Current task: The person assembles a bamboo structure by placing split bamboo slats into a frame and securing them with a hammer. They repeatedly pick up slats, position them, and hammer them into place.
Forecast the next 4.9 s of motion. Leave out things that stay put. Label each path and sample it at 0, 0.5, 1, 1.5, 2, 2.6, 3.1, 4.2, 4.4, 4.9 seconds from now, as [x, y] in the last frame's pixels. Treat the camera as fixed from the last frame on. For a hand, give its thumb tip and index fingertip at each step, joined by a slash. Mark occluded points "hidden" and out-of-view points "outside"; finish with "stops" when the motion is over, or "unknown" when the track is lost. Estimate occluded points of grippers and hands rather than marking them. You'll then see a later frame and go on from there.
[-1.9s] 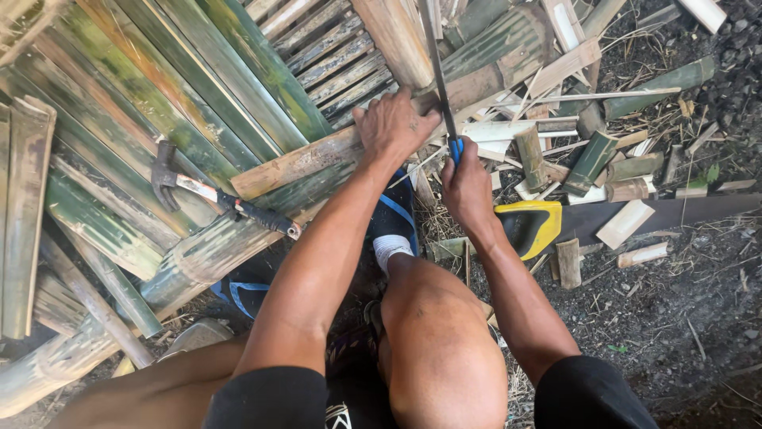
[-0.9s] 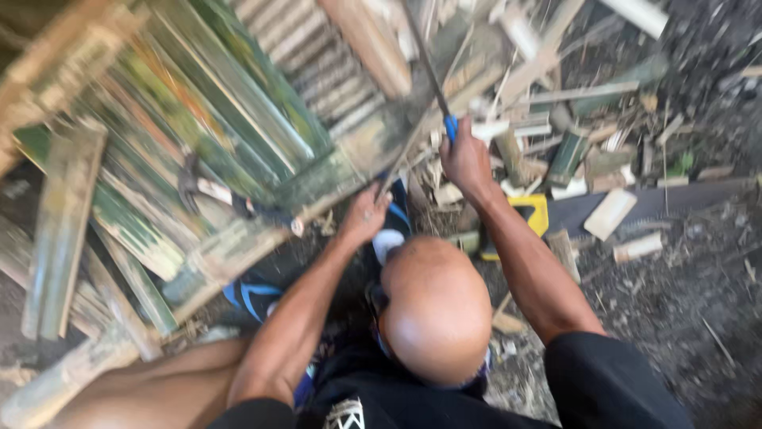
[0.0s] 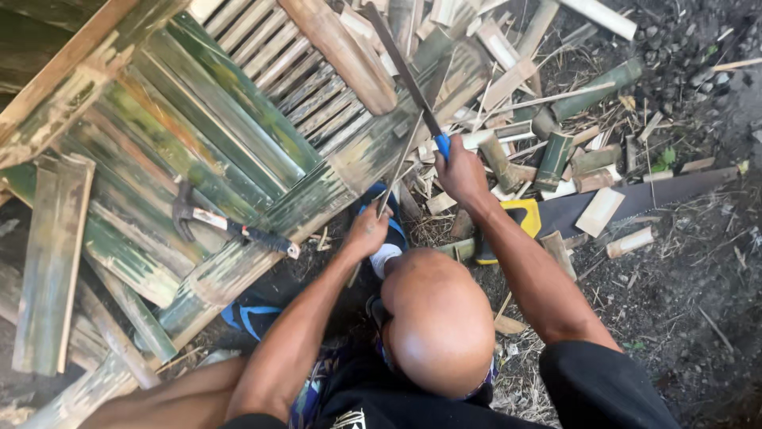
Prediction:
machete with blue handle: [413, 91] [446, 88] [494, 121] stops
claw hammer: [220, 223] [220, 223] [220, 223] [220, 223] [220, 223] [220, 223] [245, 211] [389, 177] [390, 182] [382, 176]
tan bamboo slat: [407, 149] [365, 140] [222, 100] [192, 99] [180, 122] [120, 181] [120, 181] [279, 100] [283, 99] [288, 103]
left hand: [387, 205]/[387, 201] [375, 191]/[357, 172] [260, 95]/[281, 67] [135, 311]/[132, 310] [213, 413]/[212, 411] [236, 395]/[236, 395] [244, 404]/[241, 395] [335, 156]/[339, 152] [333, 157]/[337, 152] [329, 157]/[338, 154]
right hand: [437, 148]/[453, 139] [449, 155]/[461, 152] [363, 145]/[369, 110] [306, 122]/[310, 87] [306, 131]/[302, 97] [253, 186]/[245, 156] [279, 228]/[262, 208] [400, 201]/[403, 191] [396, 201]/[398, 187] [390, 196]/[395, 189]

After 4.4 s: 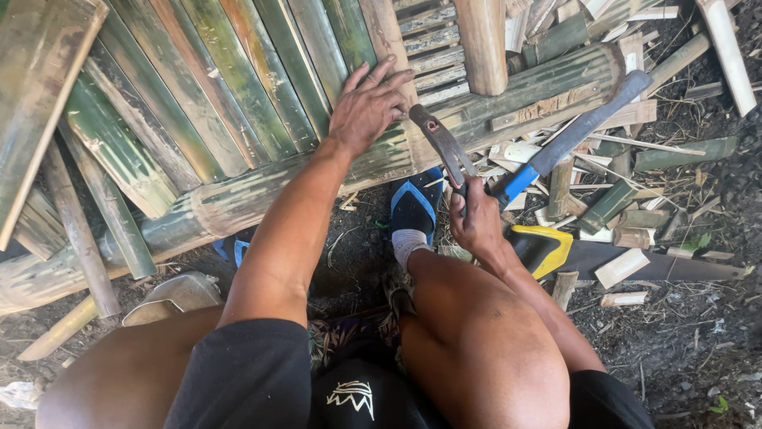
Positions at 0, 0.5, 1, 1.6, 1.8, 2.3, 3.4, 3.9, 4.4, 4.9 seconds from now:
claw hammer: [454, 167] [447, 158] [443, 165] [428, 132] [397, 134] [375, 151] [409, 55] [411, 11] outside outside
tan bamboo slat: [383, 33] [379, 38] [386, 37] outside stops
left hand: [400, 118]/[405, 115] [395, 117]/[405, 116] [369, 115]/[409, 75] [278, 143]/[292, 127] [171, 269]/[171, 265] [202, 302]/[191, 302] [145, 177]/[144, 165] outside outside outside
right hand: [456, 191]/[463, 177] [451, 183]/[459, 177] [446, 186]/[457, 173] [432, 168]/[444, 163] [403, 167]/[413, 161] [383, 182]/[398, 177] [410, 98]/[417, 94] [414, 49]/[424, 39] outside outside

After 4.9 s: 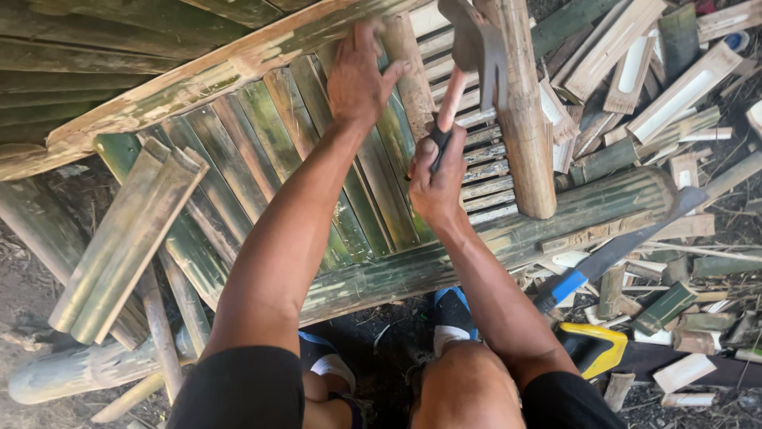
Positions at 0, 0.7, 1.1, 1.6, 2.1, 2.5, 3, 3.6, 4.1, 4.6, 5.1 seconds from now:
machete with blue handle: [619, 248] [619, 248] [619, 248] [619, 248] [619, 248] [619, 248] [619, 248] [619, 248] [619, 248] [599, 265] [609, 259]
claw hammer: [452, 98] [421, 93] [443, 85] [381, 111] [304, 274] [304, 262] stops
green bamboo slat: [133, 248] [133, 248] [133, 248] [133, 248] [157, 242] [163, 250] [400, 185] [459, 182] [464, 191] [454, 197] [454, 191]
left hand: [405, 60]/[384, 30] [406, 65]/[378, 45] [376, 127]/[372, 86] [228, 342]/[227, 332] [126, 324]/[91, 312] [139, 308]/[109, 284] [367, 220]/[404, 212] [446, 173]/[479, 173] [443, 184]/[478, 175] [464, 247]/[480, 214] [473, 254]/[476, 217]
right hand: [425, 139]/[427, 131] [423, 123]/[417, 126] [426, 126]/[428, 121] [384, 161]/[391, 148] [326, 305]/[322, 278] [365, 279]/[363, 263] [460, 313]/[465, 292] [482, 292]/[499, 268] [487, 290]/[501, 268] [544, 295]/[557, 287] [548, 307]/[581, 304]

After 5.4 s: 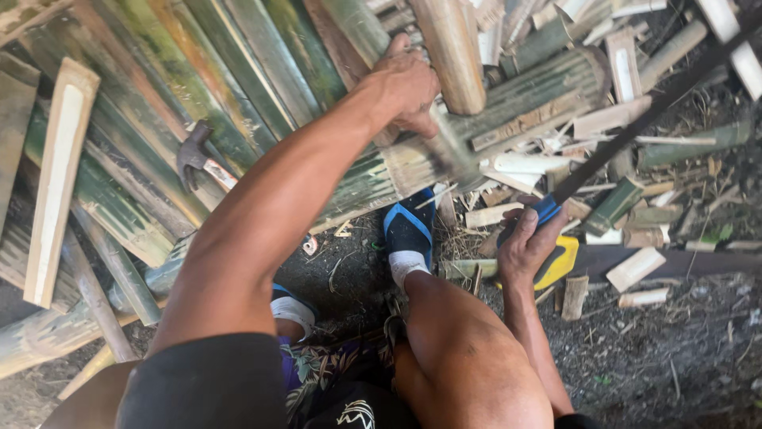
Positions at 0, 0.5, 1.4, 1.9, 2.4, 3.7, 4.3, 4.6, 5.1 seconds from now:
machete with blue handle: [637, 125] [515, 98] [502, 79] [550, 69] [584, 77] [591, 140] [574, 141] stops
claw hammer: [224, 178] [224, 178] [224, 178] [224, 178] [224, 178] [224, 178] [224, 178] [224, 178] [252, 191]
green bamboo slat: [399, 77] [415, 137] [466, 144] [472, 122] [492, 113] [368, 34] [348, 41] [378, 45] [378, 45]
left hand: [431, 135]/[421, 105] [501, 129]/[474, 110] [423, 209]/[416, 180] [410, 207]/[405, 177] [417, 210]/[416, 187] [377, 82]/[358, 56] [96, 314]/[91, 299] [161, 362]/[164, 356] [200, 339]/[195, 340]
right hand: [532, 209]/[557, 193] [502, 175]/[518, 154] [505, 160]/[524, 143] [540, 138]/[559, 130] [569, 148]/[598, 131] [539, 187]/[578, 179] [347, 80]/[346, 43] [293, 150]/[291, 121] [281, 226]/[270, 194]

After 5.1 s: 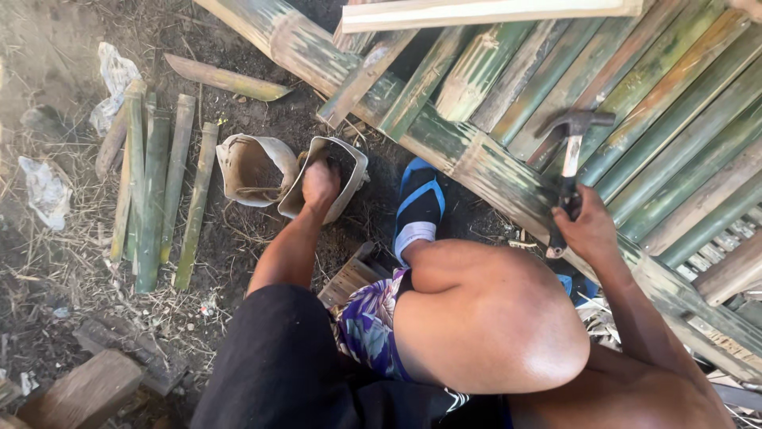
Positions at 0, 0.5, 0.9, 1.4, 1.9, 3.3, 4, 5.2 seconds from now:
claw hammer: [570, 167] [575, 166] [654, 226] [708, 358] [719, 355] [701, 321] [617, 249] [629, 265]
green bamboo slat: [718, 222] [718, 222] [718, 222] [732, 214] [733, 205] outside stops
left hand: [337, 162]/[327, 155] [339, 157]/[335, 154] [441, 122]/[437, 118] [736, 275]/[739, 275] [707, 286]/[706, 283] [684, 258]/[746, 246] [351, 187]/[345, 177] [351, 194]/[351, 184]
right hand: [555, 210]/[578, 185] [564, 211]/[583, 190] [634, 273]/[654, 260] [678, 372]/[677, 373] [699, 366]/[698, 362] [672, 332]/[664, 332] [613, 275]/[621, 277] [623, 287]/[622, 295]

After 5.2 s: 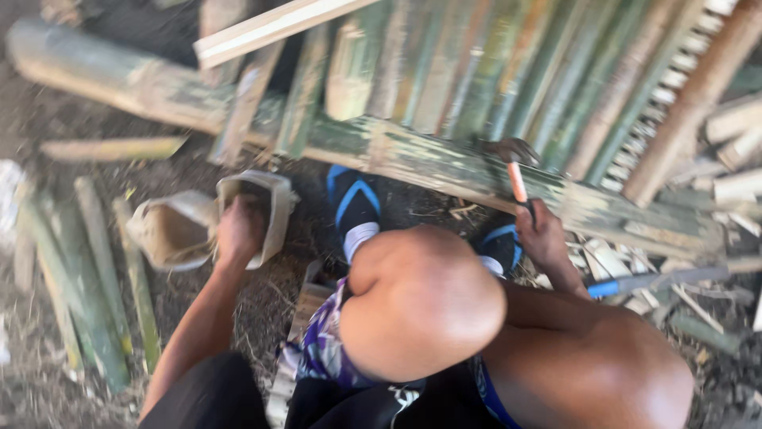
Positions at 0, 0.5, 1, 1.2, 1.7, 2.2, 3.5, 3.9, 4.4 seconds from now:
claw hammer: [518, 185] [701, 91] [715, 66] [724, 52] outside outside [751, 1] [690, 7] [470, 114]
green bamboo slat: [643, 93] [643, 93] [636, 70] [634, 66] [646, 53] [640, 52] [630, 68] stops
bamboo slat with pale inner face: [286, 24] [286, 24] [286, 24] [286, 24] [286, 24] [286, 24] [286, 24] [286, 24] [333, 2]
left hand: [256, 213]/[253, 204] [495, 33]/[498, 22] outside outside outside outside [576, 49]/[570, 41] [411, 48]/[410, 39] [290, 30]/outside
right hand: [520, 207]/[524, 214] [671, 130]/[689, 118] [677, 104]/[729, 72] [687, 93]/[739, 62] [706, 54]/outside [726, 53]/outside [724, 47]/outside [646, 55]/[702, 14] [473, 156]/[485, 118]

